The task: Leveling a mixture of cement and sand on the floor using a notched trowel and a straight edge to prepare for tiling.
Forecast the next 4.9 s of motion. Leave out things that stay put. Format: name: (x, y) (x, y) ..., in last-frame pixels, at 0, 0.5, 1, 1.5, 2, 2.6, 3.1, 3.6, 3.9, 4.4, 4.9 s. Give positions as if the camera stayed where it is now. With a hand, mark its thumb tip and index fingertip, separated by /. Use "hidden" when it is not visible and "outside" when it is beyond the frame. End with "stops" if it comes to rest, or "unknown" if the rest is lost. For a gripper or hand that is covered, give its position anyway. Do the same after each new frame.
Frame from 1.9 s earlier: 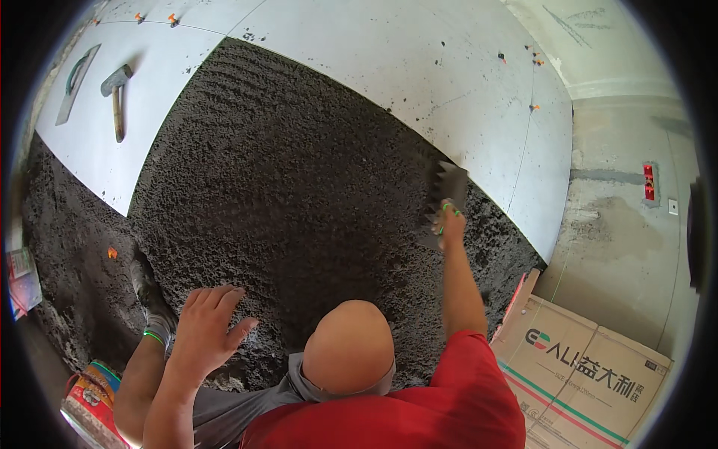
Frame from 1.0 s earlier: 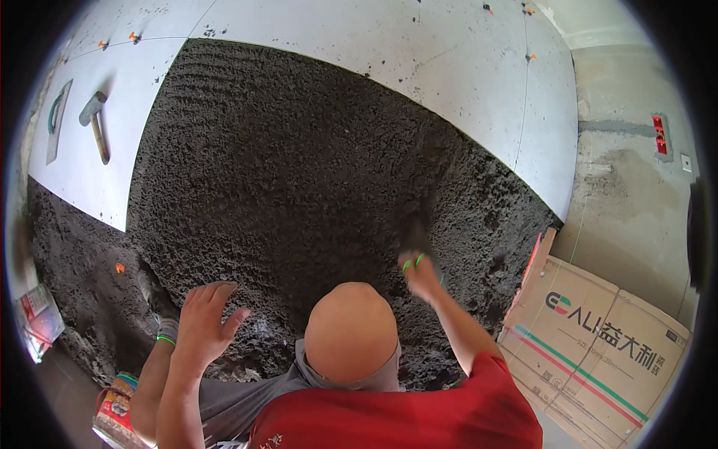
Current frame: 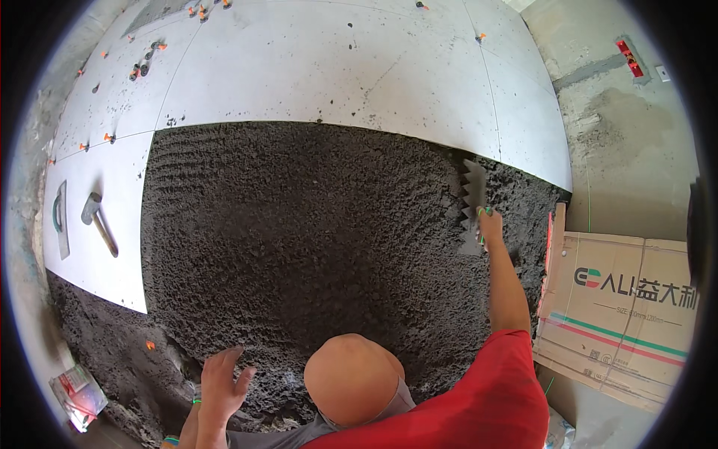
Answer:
notched steel trowel: (475, 208) (336, 179) (313, 142) (462, 205) (356, 161) (262, 203) (322, 297) (186, 330) (192, 292) (225, 249) (234, 287)
left hand: (252, 370)/(238, 351) (249, 373)/(234, 354) (260, 373)/(245, 354) (258, 388)/(239, 366) (252, 418)/(237, 387) (222, 411)/(219, 388) (197, 426)/(199, 408) (188, 418)/(191, 411) (197, 417)/(201, 406) (206, 422)/(209, 408) (208, 420)/(208, 403)
right hand: (476, 206)/(477, 213) (330, 183)/(338, 188) (333, 142)/(333, 136) (469, 211)/(476, 210) (364, 173)/(368, 167) (275, 206)/(281, 197) (320, 309)/(328, 309) (187, 361)/(197, 354) (192, 318)/(204, 311) (215, 264)/(224, 266) (246, 315)/(253, 304)

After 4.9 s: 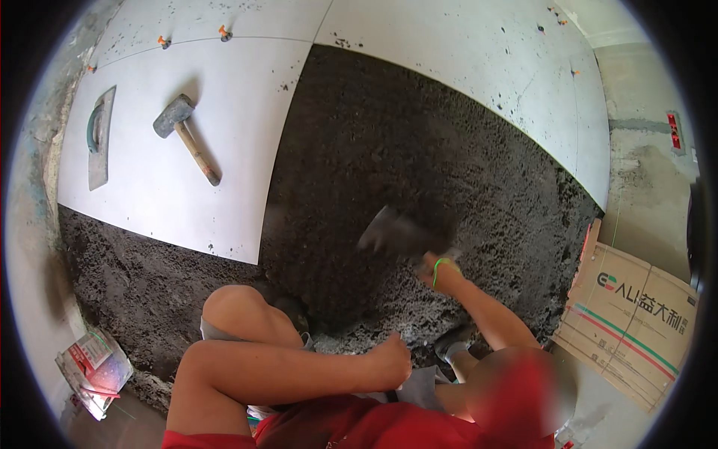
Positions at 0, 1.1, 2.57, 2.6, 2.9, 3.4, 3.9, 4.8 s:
notched steel trowel: (406, 239) (375, 117) (386, 108) (378, 117) (374, 159) (339, 231) (328, 220) (349, 147)
left hand: (395, 388)/(394, 368) (409, 385)/(408, 363) (408, 380)/(403, 367) (408, 380)/(403, 367) (409, 378)/(403, 369) (402, 376)/(401, 371) (400, 382)/(401, 374) (335, 198)/(335, 187)
right hand: (420, 269)/(428, 258) (367, 117)/(373, 123) (360, 117)/(359, 132) (358, 129)/(357, 142) (363, 183)/(365, 191) (329, 259)/(337, 257) (317, 247)/(325, 241) (373, 165)/(376, 150)

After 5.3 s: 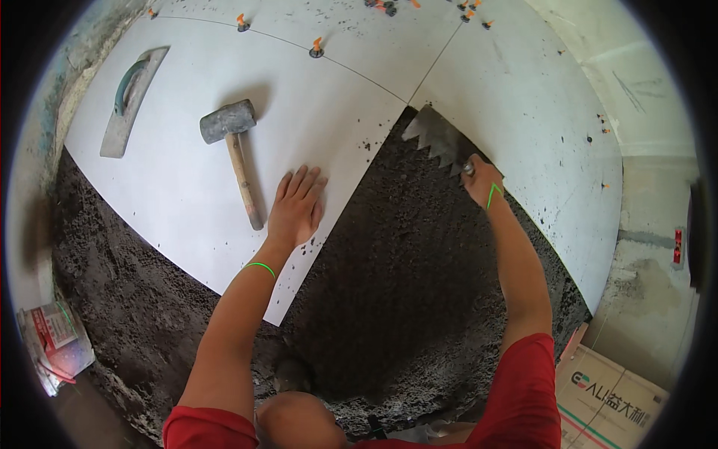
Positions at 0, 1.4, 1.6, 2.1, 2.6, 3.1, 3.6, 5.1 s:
notched steel trowel: (453, 147) (401, 214) (371, 268) (363, 343) (394, 329) (370, 357) (389, 313) (484, 292)
left hand: (318, 203)/(324, 180) (315, 205)/(321, 182) (313, 203)/(320, 182) (281, 351)/(294, 339) (289, 316)/(291, 301) (299, 235)/(289, 233) (305, 241)/(287, 222) (308, 211)/(291, 183)
right hand: (466, 173)/(471, 163) (429, 228)/(428, 213) (397, 280)/(398, 269) (377, 366)/(384, 358) (381, 365)/(391, 362) (360, 388)/(372, 380) (389, 345)/(398, 335) (480, 299)/(482, 303)

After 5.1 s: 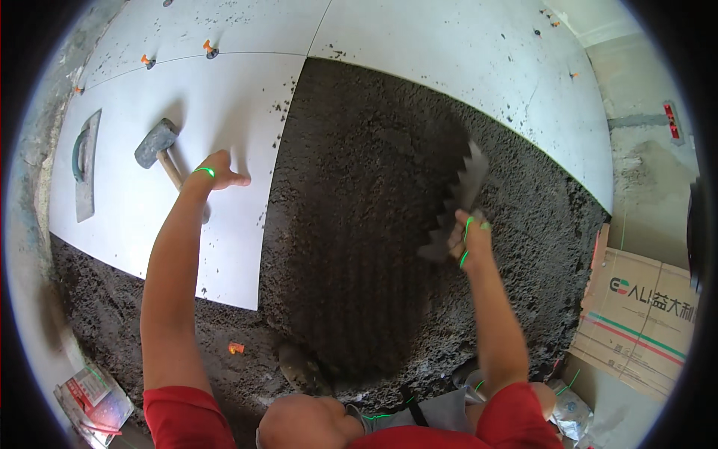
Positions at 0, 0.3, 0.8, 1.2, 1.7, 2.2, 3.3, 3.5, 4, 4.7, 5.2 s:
notched steel trowel: (460, 204) (382, 141) (425, 127) (355, 113) (440, 145) (348, 113) (370, 93) (360, 126) (360, 87) (334, 164) (326, 330)
right hand: (458, 213)/(462, 217) (374, 141)/(385, 152) (428, 147)/(436, 144) (345, 107)/(351, 117) (440, 138)/(438, 154) (348, 109)/(357, 122) (393, 93)/(392, 84) (388, 129)/(385, 123) (395, 94)/(392, 87) (370, 169)/(362, 162) (336, 344)/(336, 339)

